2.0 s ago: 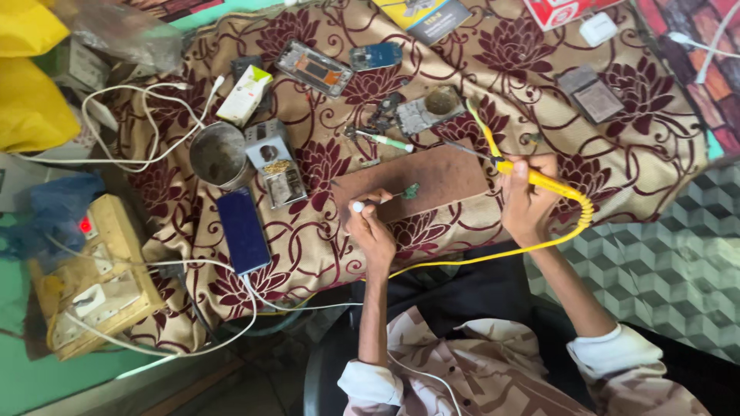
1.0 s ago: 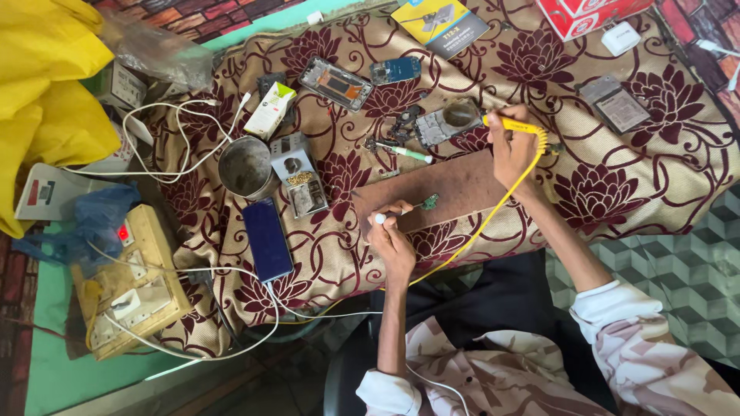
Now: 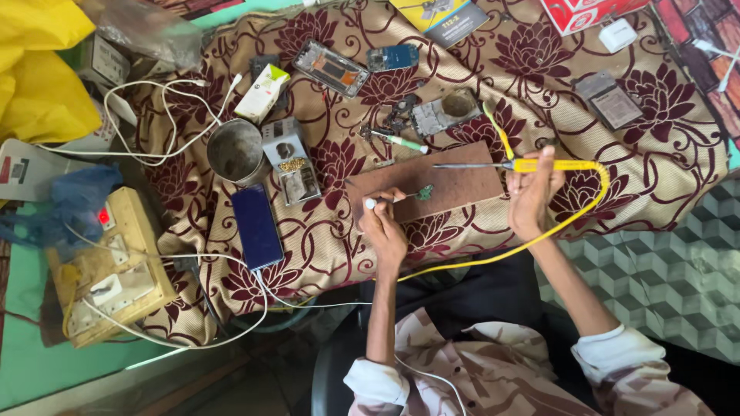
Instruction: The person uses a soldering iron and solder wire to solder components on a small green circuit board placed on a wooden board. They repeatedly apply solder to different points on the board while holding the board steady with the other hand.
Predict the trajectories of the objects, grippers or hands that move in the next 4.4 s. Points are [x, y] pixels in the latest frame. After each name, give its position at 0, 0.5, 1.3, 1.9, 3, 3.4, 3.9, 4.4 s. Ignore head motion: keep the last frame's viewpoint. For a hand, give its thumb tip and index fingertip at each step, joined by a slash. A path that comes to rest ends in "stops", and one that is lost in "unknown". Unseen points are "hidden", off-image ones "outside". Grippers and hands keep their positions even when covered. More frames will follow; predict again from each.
yellow soldering iron: [520, 165] [518, 175] [519, 182] [511, 192] [508, 192] [504, 194] [503, 197] [501, 201]
right hand: [553, 151]/[528, 158] [543, 169]/[527, 171] [541, 169]/[529, 179] [531, 181]/[517, 189] [526, 181]/[514, 188] [522, 185]/[509, 190] [520, 187]/[508, 193] [514, 190]/[511, 197]

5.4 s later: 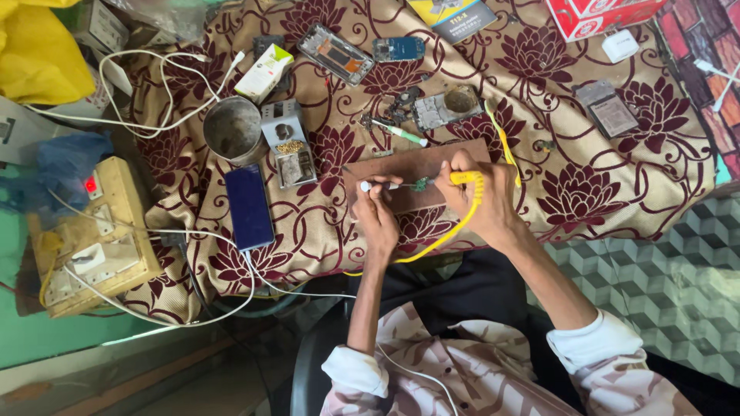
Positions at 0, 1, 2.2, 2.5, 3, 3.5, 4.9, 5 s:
yellow soldering iron: [459, 178] [466, 179] [524, 180] [515, 183] [500, 184] [500, 189] [506, 160] [513, 150]
right hand: [441, 166]/[461, 180] [456, 167]/[468, 180] [537, 188]/[535, 178] [546, 173]/[525, 178] [527, 172]/[509, 180] [522, 176]/[507, 186] [516, 148]/[509, 156] [526, 139]/[519, 147]

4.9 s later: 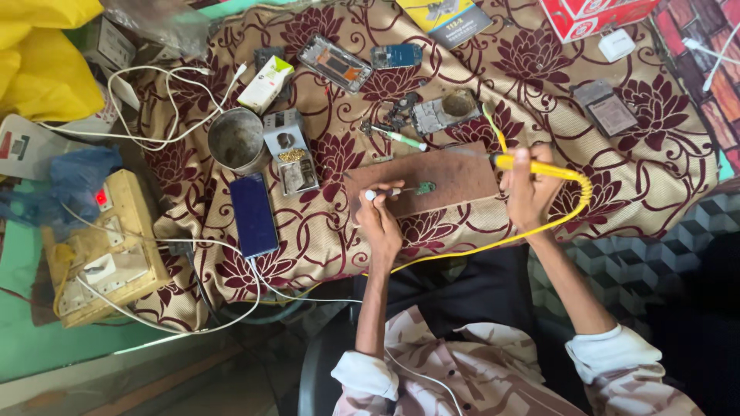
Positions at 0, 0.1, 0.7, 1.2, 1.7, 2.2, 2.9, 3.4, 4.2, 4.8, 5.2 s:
yellow soldering iron: [506, 162] [513, 151] [490, 109] [497, 106] [521, 177] [512, 187] [511, 189] [508, 189] [517, 189] [515, 191] [511, 192]
right hand: [516, 149]/[510, 157] [526, 141]/[520, 148] [494, 101]/[492, 111] [504, 95]/[504, 109] [548, 160]/[534, 169] [534, 173]/[520, 183] [535, 177]/[518, 186] [531, 176]/[517, 185] [544, 176]/[531, 181] [540, 177]/[527, 185] [535, 179]/[518, 189]

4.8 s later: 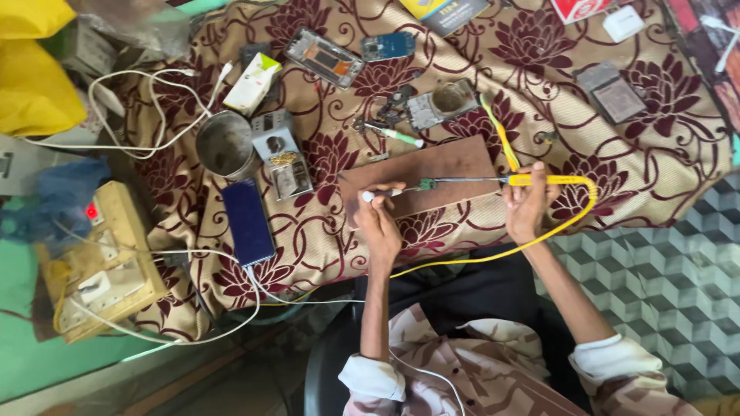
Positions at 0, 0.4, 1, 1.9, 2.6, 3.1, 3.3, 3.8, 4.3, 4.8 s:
yellow soldering iron: [517, 180] [513, 181] [510, 181] [510, 181] [513, 177] [496, 167] [493, 167] [490, 165] [486, 171] [487, 181]
right hand: [543, 165]/[529, 173] [538, 167]/[520, 178] [531, 167]/[517, 179] [531, 166]/[518, 178] [531, 163]/[525, 174] [507, 153]/[501, 165] [500, 152]/[498, 165] [496, 152]/[493, 163] [490, 160]/[496, 171] [492, 166]/[495, 178]

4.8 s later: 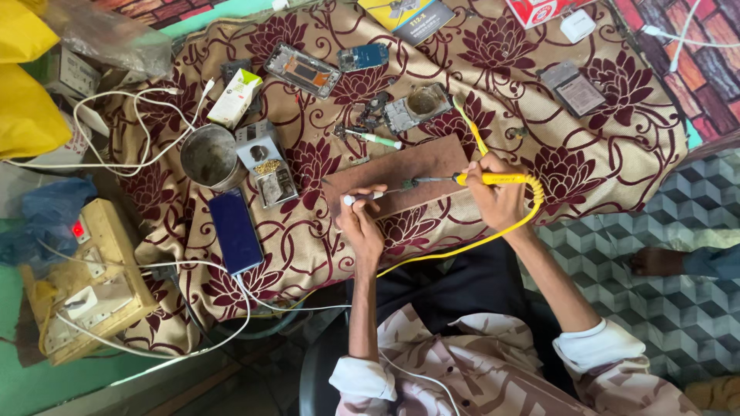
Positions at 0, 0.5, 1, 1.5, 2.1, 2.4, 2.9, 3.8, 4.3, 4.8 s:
yellow soldering iron: [467, 179] [468, 181] [491, 153] [463, 117] [467, 115] [506, 146] [503, 176] [494, 184] stops
left hand: [358, 193]/[371, 192] [364, 194]/[375, 194] stops
right hand: [471, 165]/[475, 177] [472, 167]/[477, 178] [499, 145]/[496, 153] [466, 105]/[467, 121] [474, 108]/[473, 120] [530, 130]/[518, 141] [525, 162]/[520, 167] [512, 168]/[503, 180] [511, 169]/[502, 182] [518, 168]/[510, 177]

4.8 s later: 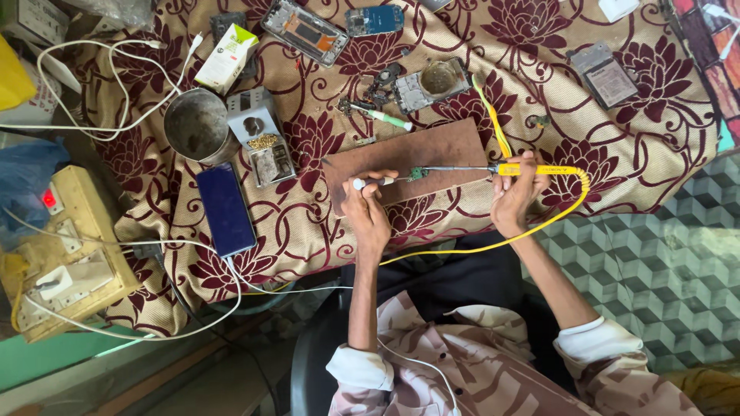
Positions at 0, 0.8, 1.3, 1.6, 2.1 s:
yellow soldering iron: [506, 170] [506, 168] [501, 168] [491, 160] [473, 153]
left hand: [369, 180]/[378, 182] [370, 180]/[380, 179] [370, 180]/[380, 182] [370, 179]/[379, 181] [377, 174]/[389, 169]
right hand: [528, 155]/[518, 164] [525, 156]/[521, 161] [521, 151]/[513, 166] [504, 142]/[503, 160] [473, 135]/[479, 150]

